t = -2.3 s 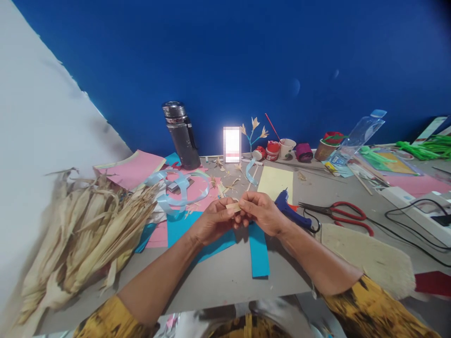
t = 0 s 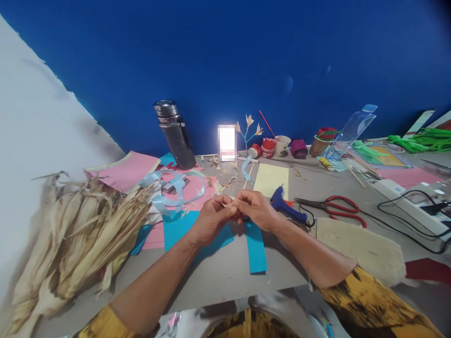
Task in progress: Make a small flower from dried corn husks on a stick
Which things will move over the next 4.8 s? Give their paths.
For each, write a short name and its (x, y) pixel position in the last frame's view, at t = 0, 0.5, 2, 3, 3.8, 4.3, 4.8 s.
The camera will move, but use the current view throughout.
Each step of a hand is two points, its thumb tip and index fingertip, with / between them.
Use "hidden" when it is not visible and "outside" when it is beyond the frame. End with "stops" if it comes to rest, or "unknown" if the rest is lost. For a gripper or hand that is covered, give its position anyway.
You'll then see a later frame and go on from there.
small corn husk piece: (232, 203) (233, 203) (237, 194) (231, 205) (230, 205) (230, 199) (232, 202)
left hand: (238, 209)/(233, 211) (238, 209)/(232, 214) (218, 211)/(215, 214) (230, 204)/(222, 199) (229, 201)/(223, 194) (232, 200)/(229, 203) (237, 207)/(230, 211)
right hand: (232, 201)/(238, 210) (230, 205)/(237, 211) (241, 193)/(237, 190) (238, 203)/(236, 200) (234, 204)/(233, 198) (232, 201)/(233, 197) (237, 202)/(236, 193)

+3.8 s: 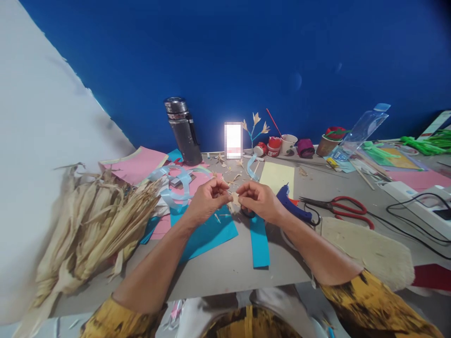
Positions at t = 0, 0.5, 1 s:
left hand: (234, 197)/(228, 190) (237, 196)/(233, 199) (241, 203)/(234, 206)

